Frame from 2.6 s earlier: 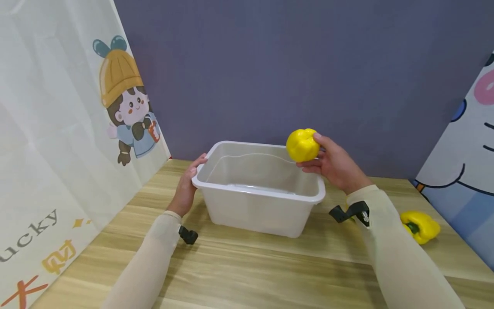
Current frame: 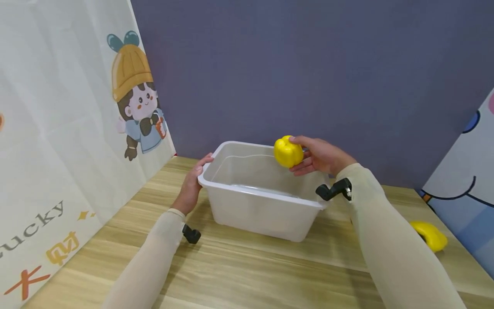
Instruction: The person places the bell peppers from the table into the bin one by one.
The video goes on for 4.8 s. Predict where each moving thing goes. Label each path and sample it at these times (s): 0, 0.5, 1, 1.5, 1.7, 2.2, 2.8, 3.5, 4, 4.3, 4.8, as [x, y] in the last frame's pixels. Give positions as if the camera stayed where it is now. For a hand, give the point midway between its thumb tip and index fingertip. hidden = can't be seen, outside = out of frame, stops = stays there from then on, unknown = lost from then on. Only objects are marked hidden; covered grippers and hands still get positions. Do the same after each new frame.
yellow bell pepper: [288, 152] [281, 153] [275, 155] [268, 157] [269, 156] [265, 157] [259, 168] [258, 179] [258, 182] stops
right hand: [292, 143] [284, 146] [277, 149] [271, 152] [270, 151] [266, 155] [258, 162] [256, 177] [256, 179] stops

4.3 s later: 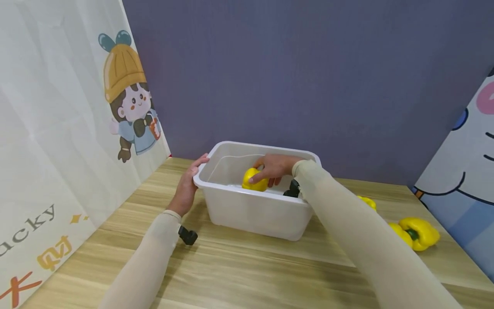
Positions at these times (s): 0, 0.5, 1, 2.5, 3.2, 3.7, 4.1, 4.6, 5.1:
yellow bell pepper: [255, 180] [256, 181] [260, 182] [264, 182] [264, 186] stops
right hand: [253, 178] [253, 180] [257, 181] [263, 183] [263, 176] [266, 156] [279, 154] [291, 155] [308, 158]

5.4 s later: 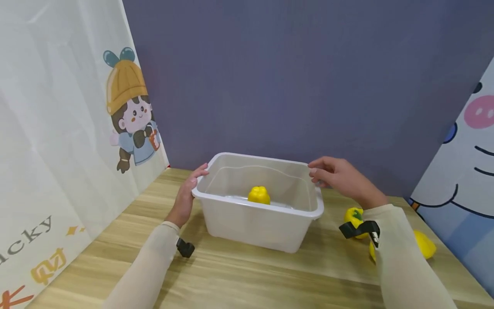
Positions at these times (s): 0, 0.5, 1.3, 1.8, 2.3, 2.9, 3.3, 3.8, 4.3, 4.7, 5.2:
yellow bell pepper: [356, 220] [356, 220] [356, 220] [356, 220] [356, 220] [356, 220] [356, 220] [363, 226] [364, 229] [363, 231] [360, 233]
right hand: [313, 169] [331, 176] [352, 193] [362, 197] [372, 205] [374, 212] [373, 215] [372, 217] [365, 220] [361, 223] [358, 225]

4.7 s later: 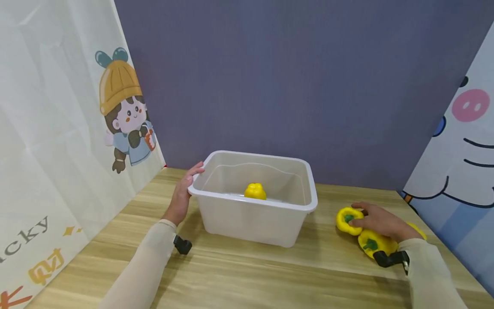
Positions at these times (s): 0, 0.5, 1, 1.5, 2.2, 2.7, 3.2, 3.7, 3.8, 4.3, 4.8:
yellow bell pepper: [350, 221] [347, 223] [344, 236] [344, 237] [347, 221] [347, 219] [347, 219] [345, 219] [345, 218] [345, 219] [343, 215]
right hand: [355, 217] [351, 219] [351, 231] [350, 229] [350, 215] [350, 214] [350, 213] [349, 213] [348, 213] [347, 212] [346, 207]

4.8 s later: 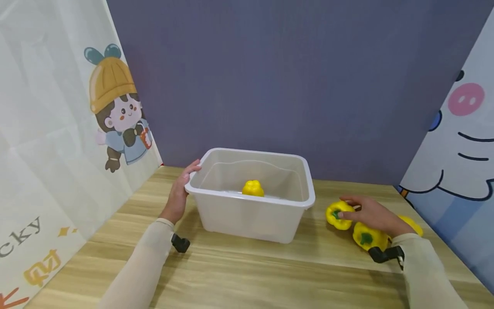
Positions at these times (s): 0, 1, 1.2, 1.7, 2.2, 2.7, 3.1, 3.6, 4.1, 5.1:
yellow bell pepper: [340, 215] [341, 213] [341, 208] [343, 205] [344, 207] [344, 206] [345, 209] [345, 209] [344, 209] [342, 204]
right hand: [343, 207] [345, 205] [347, 201] [349, 200] [349, 202] [350, 202] [349, 204] [350, 203] [348, 204] [348, 198]

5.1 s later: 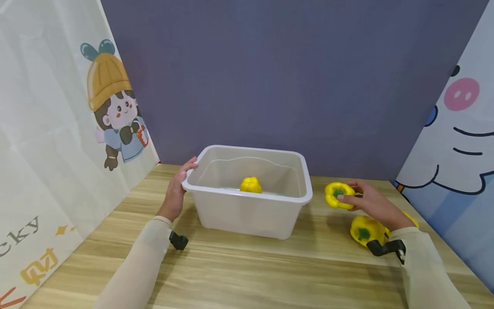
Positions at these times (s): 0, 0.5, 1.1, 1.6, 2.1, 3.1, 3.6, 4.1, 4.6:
yellow bell pepper: [340, 196] [342, 194] [343, 194] [340, 194] [339, 195] [337, 192] [340, 186] [342, 182] [342, 180]
right hand: [345, 190] [347, 188] [348, 188] [346, 189] [346, 190] [344, 187] [348, 181] [351, 176] [352, 174]

